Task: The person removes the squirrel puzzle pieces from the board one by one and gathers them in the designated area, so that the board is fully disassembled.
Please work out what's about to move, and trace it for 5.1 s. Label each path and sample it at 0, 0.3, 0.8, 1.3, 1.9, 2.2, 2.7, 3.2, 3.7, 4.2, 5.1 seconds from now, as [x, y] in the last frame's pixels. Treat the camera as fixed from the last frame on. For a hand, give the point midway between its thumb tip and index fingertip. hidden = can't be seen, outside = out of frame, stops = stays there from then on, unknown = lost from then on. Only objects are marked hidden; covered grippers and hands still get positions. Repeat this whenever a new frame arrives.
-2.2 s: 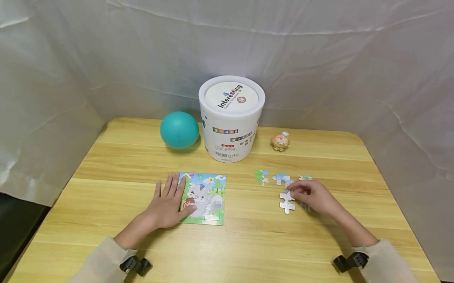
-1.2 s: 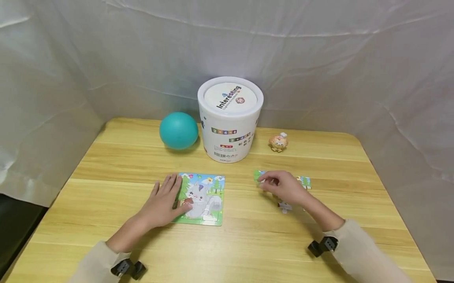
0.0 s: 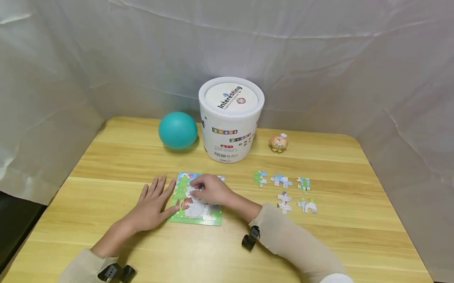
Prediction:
puzzle piece with green tree and squirrel cheek: [184, 197] [184, 197] [184, 197] [184, 197] [184, 197] [185, 194] [204, 186] [241, 185] [260, 193] [261, 199] [260, 199]
left hand: [178, 193] [178, 193] [180, 193] [179, 193] [180, 193] [180, 193] [180, 193] [180, 192] [180, 193] [180, 193] [190, 194]
right hand: [192, 190] [189, 191] [189, 188] [186, 192] [186, 191] [187, 188] [207, 181] [241, 180] [261, 189] [263, 192] [233, 190]

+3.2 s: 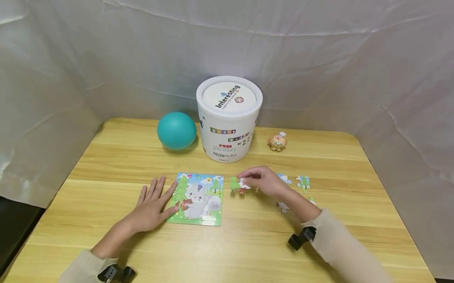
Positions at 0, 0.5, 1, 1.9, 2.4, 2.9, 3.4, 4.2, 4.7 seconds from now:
puzzle piece with green tree and squirrel cheek: [240, 185] [259, 193] [260, 198] stops
left hand: [179, 193] [179, 194] [179, 193] [189, 195] [204, 196] stops
right hand: [241, 179] [261, 188] [263, 192] [232, 190] [218, 194] [213, 200] stops

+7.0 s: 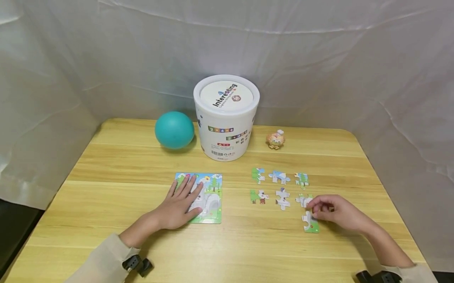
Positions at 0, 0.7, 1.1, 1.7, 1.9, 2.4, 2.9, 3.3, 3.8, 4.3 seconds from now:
edge puzzle piece with gray squirrel body: hidden hidden [194, 212] [194, 212] [194, 212] [194, 212] [193, 211] [194, 211] [194, 211] [215, 203]
left hand: [203, 195] [201, 192] [189, 191] [186, 197] stops
right hand: [311, 212] [281, 199] [254, 196] [215, 199] [208, 201] [200, 207] [200, 209] [200, 208] [202, 204] [221, 197]

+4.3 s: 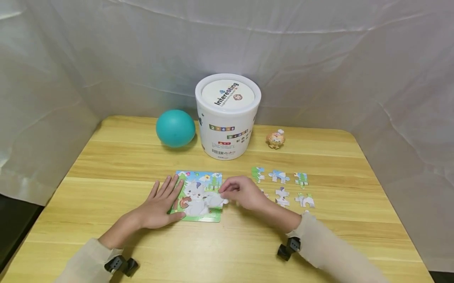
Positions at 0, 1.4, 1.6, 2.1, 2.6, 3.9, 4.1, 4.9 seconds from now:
edge puzzle piece with gray squirrel body: [215, 201] [286, 219] stops
right hand: [222, 195] [291, 214] [291, 213] [260, 200] [215, 195] [186, 203] [184, 203] [183, 200]

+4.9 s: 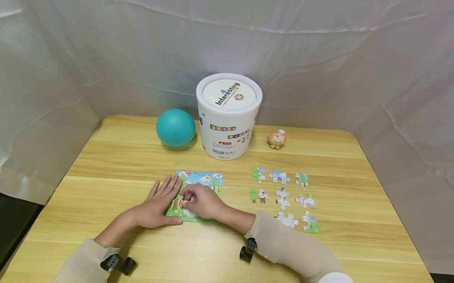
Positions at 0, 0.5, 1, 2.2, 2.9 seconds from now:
corner puzzle piece with acorn and tree trunk: [179, 207] [184, 203] [211, 199] [261, 215] [261, 218]
right hand: [184, 200] [189, 195] [214, 191] [264, 208] [268, 206]

